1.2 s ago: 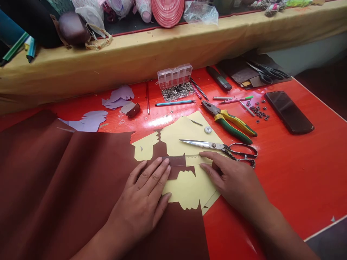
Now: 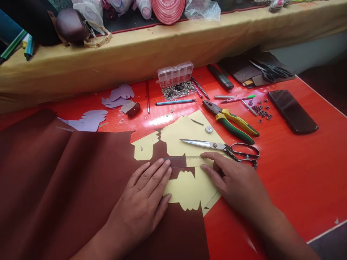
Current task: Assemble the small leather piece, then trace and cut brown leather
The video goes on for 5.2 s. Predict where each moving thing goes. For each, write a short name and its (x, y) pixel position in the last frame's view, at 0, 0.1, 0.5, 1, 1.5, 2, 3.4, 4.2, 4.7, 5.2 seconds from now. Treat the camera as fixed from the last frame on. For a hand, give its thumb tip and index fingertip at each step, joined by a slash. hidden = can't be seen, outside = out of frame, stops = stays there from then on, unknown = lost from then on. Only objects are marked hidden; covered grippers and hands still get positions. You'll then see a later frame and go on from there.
left hand: (169, 191)/(175, 168) (168, 191)/(175, 168) (169, 190)/(176, 169) (168, 191)/(175, 169) (168, 191)/(175, 169) (171, 191)/(175, 170) (176, 193)/(175, 167) stops

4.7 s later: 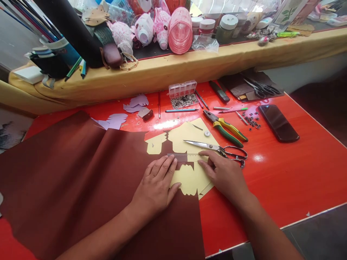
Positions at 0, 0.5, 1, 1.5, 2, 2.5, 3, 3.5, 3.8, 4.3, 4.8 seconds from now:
clear plastic ruler: (188, 157) (188, 157) (190, 158) (194, 158) (193, 157) (193, 158) (181, 159) hidden hidden hidden hidden
blue pen: (182, 110) (182, 110) (182, 110) (182, 110) (182, 110) (178, 105) (193, 137) (187, 143) stops
left hand: (178, 179)/(178, 160) (178, 179)/(178, 160) (179, 177)/(178, 160) (177, 173)/(178, 160) (176, 172)/(178, 159) (176, 173)/(179, 159) stops
right hand: (202, 158)/(201, 154) (202, 158)/(200, 155) (202, 159)/(199, 155) (233, 113)/(231, 113) (193, 110)/(193, 109) (188, 113)/(189, 112) (176, 144)/(180, 143) (172, 141)/(175, 149) stops

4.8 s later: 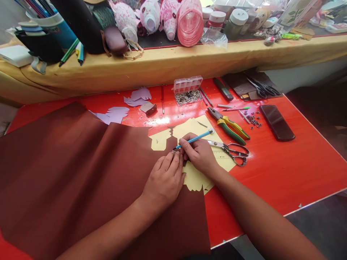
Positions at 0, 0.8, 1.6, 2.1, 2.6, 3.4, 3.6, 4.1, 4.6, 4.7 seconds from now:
clear plastic ruler: hidden hidden hidden (185, 155) (190, 155) hidden hidden hidden (192, 155) (193, 155)
blue pen: (193, 140) (194, 140) (194, 140) (202, 136) (209, 137) (194, 140) (194, 141) (194, 141) (206, 143) (209, 144)
right hand: (180, 139)/(182, 148) (179, 139)/(182, 148) (180, 139)/(182, 148) (190, 131)/(189, 139) (194, 135)/(196, 144) (180, 140)/(182, 148) (180, 140)/(182, 148) (179, 142)/(182, 149) (192, 144)/(195, 152) (195, 144)/(198, 152)

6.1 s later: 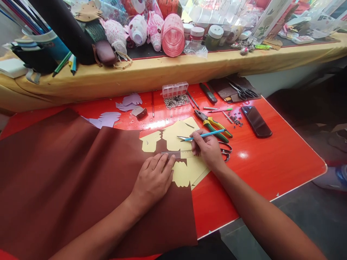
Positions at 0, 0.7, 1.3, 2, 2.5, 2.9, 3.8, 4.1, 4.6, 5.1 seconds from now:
clear plastic ruler: (183, 155) (179, 159) (180, 160) hidden hidden hidden (172, 164) (172, 163) (193, 164) (194, 165)
blue pen: (205, 135) (195, 153) (190, 152) (180, 141) (181, 141) (180, 142) (197, 146) (209, 145) (211, 144) (218, 145)
left hand: (171, 169)/(175, 157) (171, 171)/(178, 163) (171, 172)/(178, 166) (169, 172)/(178, 170) (176, 174)/(180, 171) (180, 174)/(181, 171) (184, 173)/(183, 171) (185, 169)/(185, 168) (177, 169)/(180, 169) (183, 171)/(181, 167)
right hand: (192, 132)/(192, 139) (180, 149)/(177, 150) (177, 149)/(171, 146) (171, 140)/(165, 139) (171, 141)/(165, 139) (171, 141)/(165, 140) (185, 142)/(181, 143) (197, 140)/(194, 143) (199, 139)/(195, 142) (206, 138)/(201, 141)

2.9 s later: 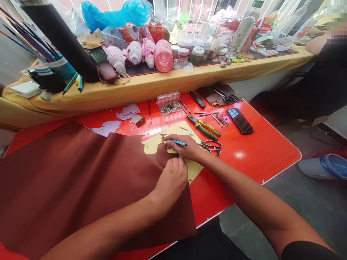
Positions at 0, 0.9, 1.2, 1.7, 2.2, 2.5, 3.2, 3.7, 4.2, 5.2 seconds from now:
clear plastic ruler: hidden (170, 163) (171, 162) (189, 161) (190, 162) (190, 161) (174, 164) (177, 159) (182, 153) (181, 153)
blue pen: (176, 142) (190, 144) (200, 143) (201, 141) (207, 141) (210, 142) (199, 157) (201, 154) (205, 150) (199, 155)
left hand: (178, 170)/(179, 168) (182, 169)/(180, 168) (182, 166)/(182, 166) (175, 167)/(178, 166) (180, 169)/(178, 165) (185, 166)/(184, 165) (156, 166)/(159, 162) (163, 172)/(168, 163) (175, 173)/(173, 157) (172, 172)/(173, 156)
right hand: (168, 142)/(163, 142) (180, 142)/(177, 143) (190, 139)/(188, 142) (191, 138)/(188, 141) (197, 137)/(193, 140) (199, 138)/(195, 140) (190, 153)/(185, 152) (191, 150)/(187, 149) (196, 143)/(192, 141) (193, 155)/(188, 149)

